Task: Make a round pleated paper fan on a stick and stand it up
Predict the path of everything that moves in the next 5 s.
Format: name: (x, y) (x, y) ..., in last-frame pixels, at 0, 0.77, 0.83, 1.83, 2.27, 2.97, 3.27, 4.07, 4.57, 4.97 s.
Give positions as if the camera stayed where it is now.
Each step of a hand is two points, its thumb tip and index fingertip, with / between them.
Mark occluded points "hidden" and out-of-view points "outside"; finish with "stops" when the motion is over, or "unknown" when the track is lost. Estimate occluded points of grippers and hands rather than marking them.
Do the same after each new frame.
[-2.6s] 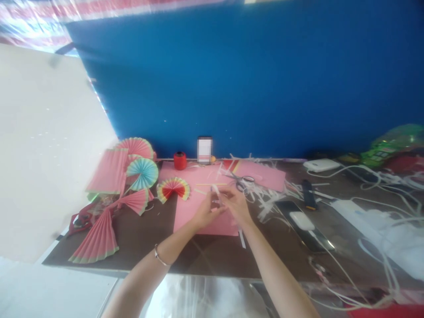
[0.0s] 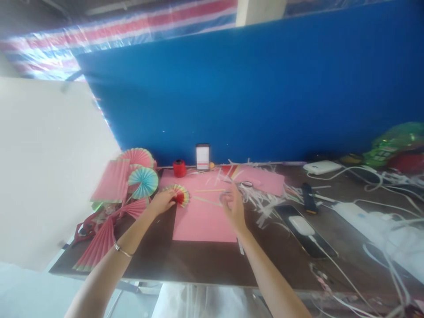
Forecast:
red and yellow pleated paper fan: (178, 195) (202, 207) (202, 208) (199, 213) (197, 215) (193, 221) (191, 223) (200, 203) (207, 201) (212, 198)
narrow pink paper handle strip: (231, 179) hidden hidden hidden hidden hidden hidden (198, 202) (200, 201) (201, 200)
left hand: (174, 201)/(176, 199) (204, 202)/(204, 202) (204, 203)/(203, 200) (206, 213)/(204, 196) (208, 216)/(209, 201) (206, 209)/(206, 199) (205, 207)/(206, 199) (195, 197)/(194, 194) (198, 200)/(199, 198) (199, 202)/(199, 198)

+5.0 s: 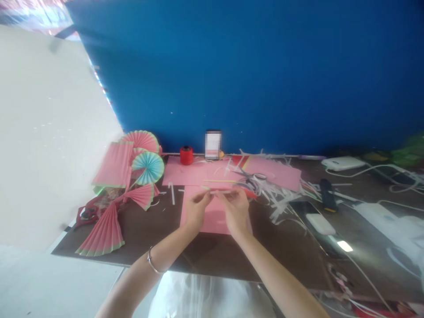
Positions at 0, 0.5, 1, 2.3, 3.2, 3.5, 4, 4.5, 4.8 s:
red and yellow pleated paper fan: (235, 192) (237, 191) (237, 189) (231, 184) (238, 191) (235, 189) (214, 182) (205, 183) (204, 183)
roll of white double-sided tape: hidden hidden hidden hidden hidden hidden (240, 192) (238, 180) (218, 187)
narrow pink paper handle strip: (213, 191) (213, 190) (213, 191) (212, 187) (212, 190) (212, 190) (195, 182) (194, 189) hidden
left hand: (211, 193)/(210, 189) (212, 194)/(211, 191) (212, 195)/(211, 193) (206, 188)/(198, 194) (208, 189)/(196, 191) (208, 190)/(197, 190) (193, 183)/(188, 184) (193, 191)/(195, 188) (203, 187)/(203, 181)
right hand: (218, 192)/(230, 192) (219, 192)/(229, 192) (219, 191)/(230, 192) (224, 189)/(229, 193) (227, 188)/(221, 196) (223, 189)/(219, 195) (244, 186)/(242, 186) (244, 183)/(239, 180) (231, 183)/(227, 182)

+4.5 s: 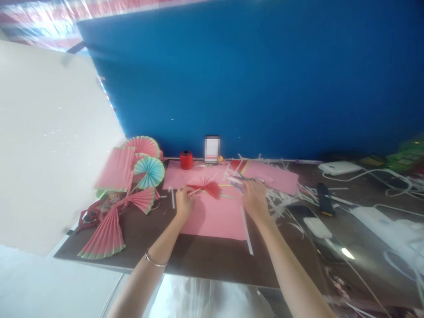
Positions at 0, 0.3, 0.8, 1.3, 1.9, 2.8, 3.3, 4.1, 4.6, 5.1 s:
roll of white double-sided tape: (236, 184) (216, 190) (214, 192) (214, 195) (220, 194) (219, 193) (218, 196) (214, 194) (213, 196) (212, 198)
left hand: (192, 195)/(194, 192) (202, 191)/(202, 185) (204, 193)/(205, 190) (208, 197)/(210, 194) (213, 201)/(214, 200) (208, 199)/(211, 195) (209, 199)/(211, 192) (211, 204)/(215, 200) (216, 211)/(216, 207) (217, 216)/(215, 209)
right hand: (241, 187)/(237, 184) (228, 187)/(225, 186) (224, 195)/(225, 187) (224, 196)/(223, 188) (226, 192)/(229, 185) (227, 193)/(231, 184) (230, 195)/(226, 191) (226, 199)/(221, 194) (223, 199)/(222, 198) (227, 197)/(224, 198)

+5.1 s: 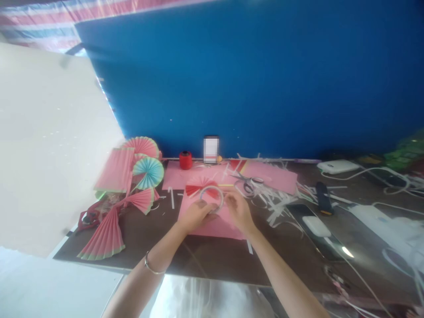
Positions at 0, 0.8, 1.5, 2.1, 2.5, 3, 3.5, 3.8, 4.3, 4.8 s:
roll of white double-sided tape: (211, 198) (209, 203) (202, 193) (199, 189) (203, 189) (206, 192) (203, 192) (202, 191) (203, 193) (167, 185)
left hand: (216, 215)/(215, 209) (214, 211)/(216, 203) (206, 201)/(209, 196) (204, 202)/(209, 193) (207, 205)/(214, 196) (209, 206)/(215, 201) (208, 205)/(212, 199) (208, 204)/(212, 198) (206, 200)/(210, 199) (192, 193)/(189, 186)
right hand: (226, 196)/(224, 198) (239, 194)/(241, 191) (244, 193)/(246, 191) (222, 203)/(214, 196) (221, 202)/(213, 197) (223, 205)/(215, 200) (217, 204)/(216, 204) (217, 203)/(215, 205) (220, 204)/(215, 204) (227, 197)/(221, 192)

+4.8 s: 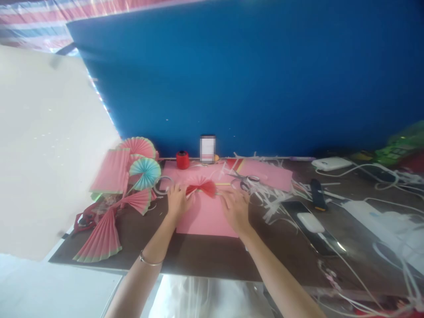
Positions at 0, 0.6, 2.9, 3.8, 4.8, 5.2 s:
red and yellow pleated paper fan: (200, 186) (209, 190) (196, 192) (202, 192) (206, 195) (212, 199)
narrow pink paper handle strip: (222, 200) hidden (206, 209) (212, 200) (212, 203) (210, 199)
left hand: (189, 192)/(186, 185) (193, 193)/(198, 191) (202, 192)/(204, 200) (204, 193)/(197, 195) (212, 200)/(208, 197) (210, 198)/(208, 200)
right hand: (223, 195)/(218, 191) (216, 199)/(225, 185) (203, 214)/(204, 208) (212, 201)/(215, 197) (210, 199)/(211, 202) (214, 198)/(215, 202)

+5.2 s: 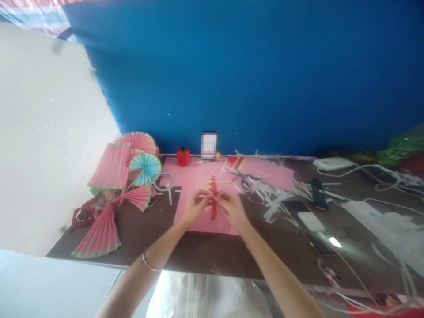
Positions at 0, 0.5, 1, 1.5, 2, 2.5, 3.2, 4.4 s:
red and yellow pleated paper fan: (214, 197) (213, 199) (209, 195) (210, 192) (210, 193) (210, 193) (207, 190) (209, 196)
right hand: (215, 196)/(216, 199) (217, 200)/(220, 203) (211, 197)/(213, 199) (211, 196)/(212, 199) (212, 194)/(210, 198) (212, 194)/(210, 196) (208, 199)/(208, 194) (212, 196)/(213, 199)

